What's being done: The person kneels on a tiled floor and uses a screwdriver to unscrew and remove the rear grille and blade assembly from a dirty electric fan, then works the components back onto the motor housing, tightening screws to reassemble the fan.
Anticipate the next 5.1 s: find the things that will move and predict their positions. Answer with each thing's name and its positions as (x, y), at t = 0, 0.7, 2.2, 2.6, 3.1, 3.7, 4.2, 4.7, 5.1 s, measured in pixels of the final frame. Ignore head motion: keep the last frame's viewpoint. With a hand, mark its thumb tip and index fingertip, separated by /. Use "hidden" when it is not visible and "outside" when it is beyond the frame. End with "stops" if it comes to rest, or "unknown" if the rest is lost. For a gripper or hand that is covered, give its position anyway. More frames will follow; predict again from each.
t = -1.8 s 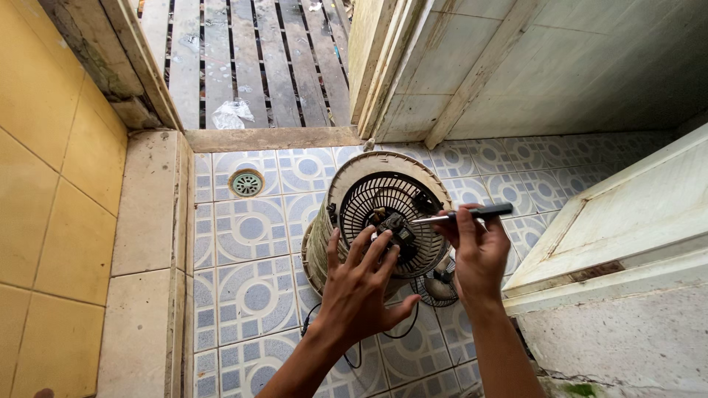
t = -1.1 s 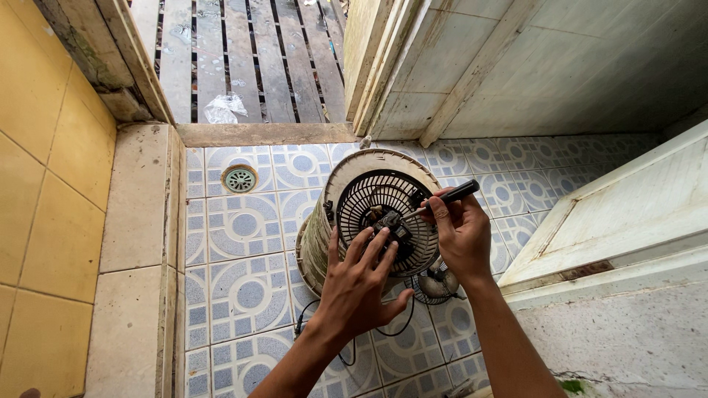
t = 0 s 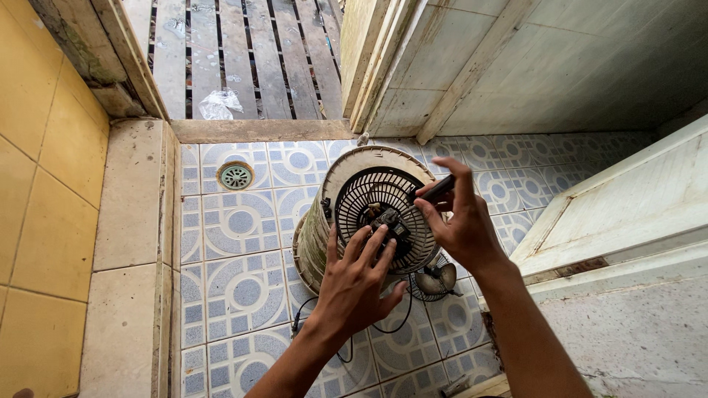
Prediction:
left hand: (402, 287)/(390, 242) (400, 279)/(393, 240) (400, 278)/(394, 241) (400, 277)/(393, 240) (401, 277)/(394, 240) (387, 226)/(389, 204) (376, 227)/(413, 171) (378, 230)/(403, 211) (379, 228)/(409, 201)
right hand: (419, 201)/(438, 163) (410, 189)/(431, 183) (424, 182)/(435, 166) (420, 183)/(447, 184) (419, 192)/(430, 178) (418, 193)/(438, 179) (429, 197)/(438, 189) (418, 192)/(445, 181) (421, 194)/(443, 183)

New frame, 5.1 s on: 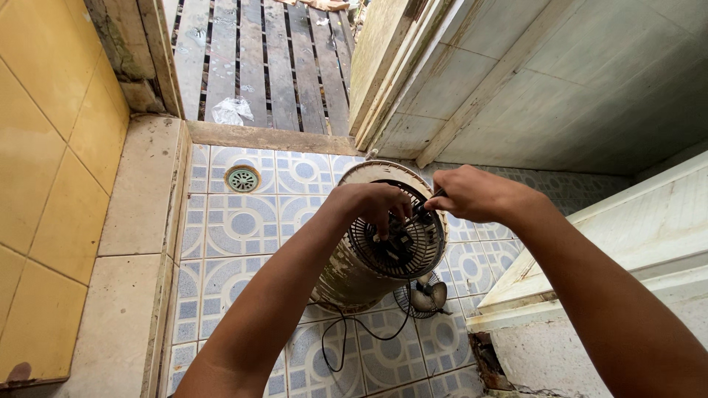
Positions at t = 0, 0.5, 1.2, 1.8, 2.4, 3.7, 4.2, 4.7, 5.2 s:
right hand: (425, 208)/(445, 201) (429, 212)/(436, 196) (422, 207)/(446, 212) (441, 224)/(441, 208) (427, 213)/(442, 210) (426, 216)/(430, 212) (426, 216)/(439, 215) (422, 212)/(444, 218) (426, 216)/(426, 213)

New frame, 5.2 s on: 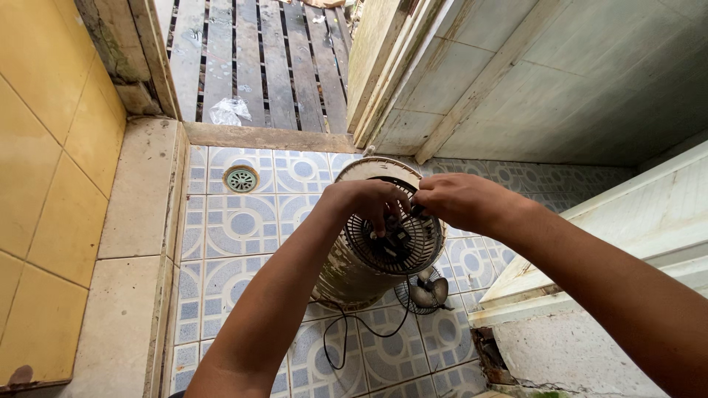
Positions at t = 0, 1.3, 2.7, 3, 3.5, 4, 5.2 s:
black-handled screwdriver: (418, 208) (427, 207) (428, 216) (434, 216) (429, 210) stops
left hand: (377, 238)/(409, 214) (380, 236)/(406, 218) (386, 244)/(411, 219) (388, 245)/(413, 226) (381, 238)/(408, 223) (384, 237)/(397, 221) (385, 237)/(397, 223)
right hand: (424, 211)/(424, 208) (439, 212)/(430, 194) (428, 217)/(446, 217) (433, 212)/(451, 228) (435, 218)/(434, 211) (431, 212)/(429, 211) (434, 218)/(431, 208)

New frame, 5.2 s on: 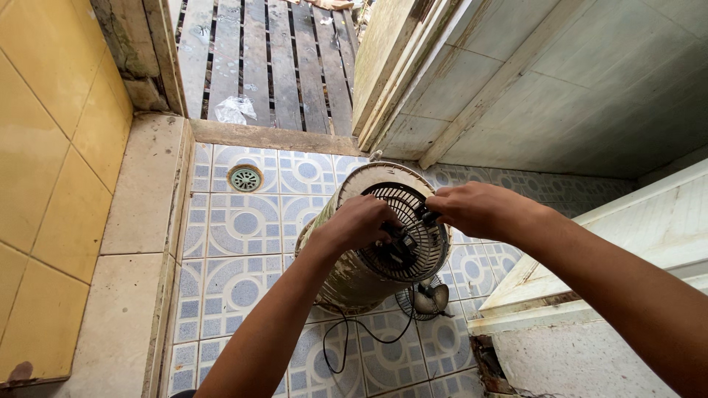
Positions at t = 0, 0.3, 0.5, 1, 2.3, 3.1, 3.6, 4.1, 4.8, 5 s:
left hand: (389, 242)/(401, 228) (387, 243)/(400, 228) (388, 243)/(400, 228) (390, 247)/(401, 232) (385, 241)/(402, 228) (386, 243)/(401, 229) (385, 239)/(401, 225) (385, 242)/(402, 229) (384, 242)/(396, 230) (377, 219)/(372, 186)
right hand: (439, 225)/(436, 215) (432, 218)/(435, 213) (430, 218)/(441, 214) (433, 220)/(459, 225) (432, 219)/(438, 216) (432, 225)/(436, 218) (435, 221)/(430, 209) (433, 223)/(442, 215) (425, 219)/(428, 211) (422, 222)/(430, 212)

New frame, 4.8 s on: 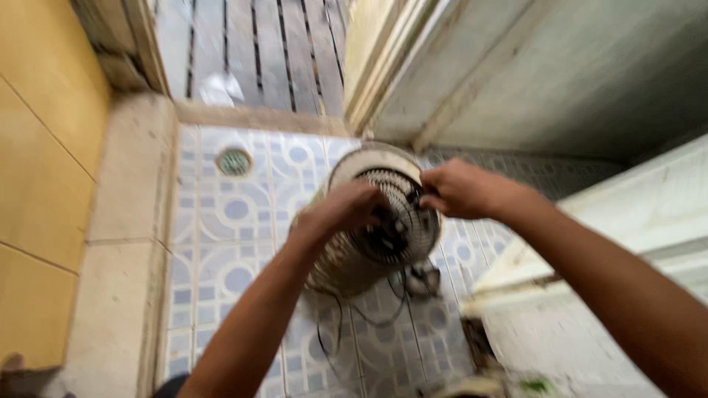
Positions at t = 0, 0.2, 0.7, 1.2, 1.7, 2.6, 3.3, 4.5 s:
black-handled screwdriver: (418, 201) (412, 199) (407, 193) (412, 196) (415, 202) (438, 249) (416, 314) (307, 247)
left hand: (376, 226)/(388, 214) (369, 204)/(364, 170) (360, 234)/(365, 198) (386, 252)/(377, 225) (387, 254)/(379, 225) (424, 270)/(416, 242) (436, 313)/(434, 300) (290, 235)/(317, 255)
right hand: (417, 203)/(421, 195) (414, 206)/(423, 195) (402, 203)/(417, 192) (408, 210)/(427, 201) (409, 210)/(432, 200) (453, 254)/(442, 262) (423, 307)/(398, 310) (419, 208)/(419, 201)

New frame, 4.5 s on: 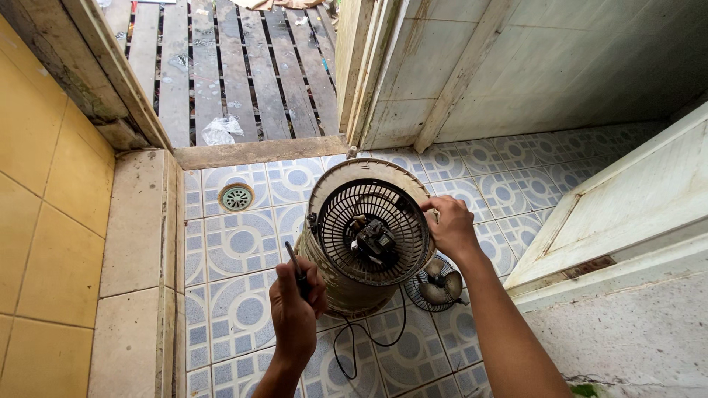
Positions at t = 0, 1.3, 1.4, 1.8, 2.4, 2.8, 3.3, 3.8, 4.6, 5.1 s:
black-handled screwdriver: (299, 274) (345, 306) (342, 306) (327, 287) (305, 257) (317, 265) (349, 296) (350, 298) (324, 275) (317, 267)
black fan grille with motor: (373, 232) (373, 232) (373, 232) (373, 232) (378, 230) (376, 235) (387, 242) (391, 244) (403, 247) (391, 245)
curved black plastic piece: (418, 213) (392, 305) (388, 304) (400, 295) (443, 317) (441, 297) (444, 272) (455, 274) (438, 335) (437, 334)
left hand: (278, 265)/(311, 281) (382, 319)/(366, 308) (381, 316)/(349, 317) (357, 298)/(335, 301) (340, 256)/(329, 258) (349, 265)/(332, 272) (395, 297)/(371, 297) (394, 292)/(373, 308) (357, 266)/(344, 275) (349, 258)/(337, 271)
right hand: (422, 213)/(421, 206) (424, 288)/(405, 286) (420, 290)/(405, 285) (429, 297)/(422, 280) (450, 279)/(438, 259) (428, 253)/(422, 246) (437, 232)/(428, 221) (447, 226)/(439, 220) (449, 283)/(455, 277) (458, 288)/(463, 274)

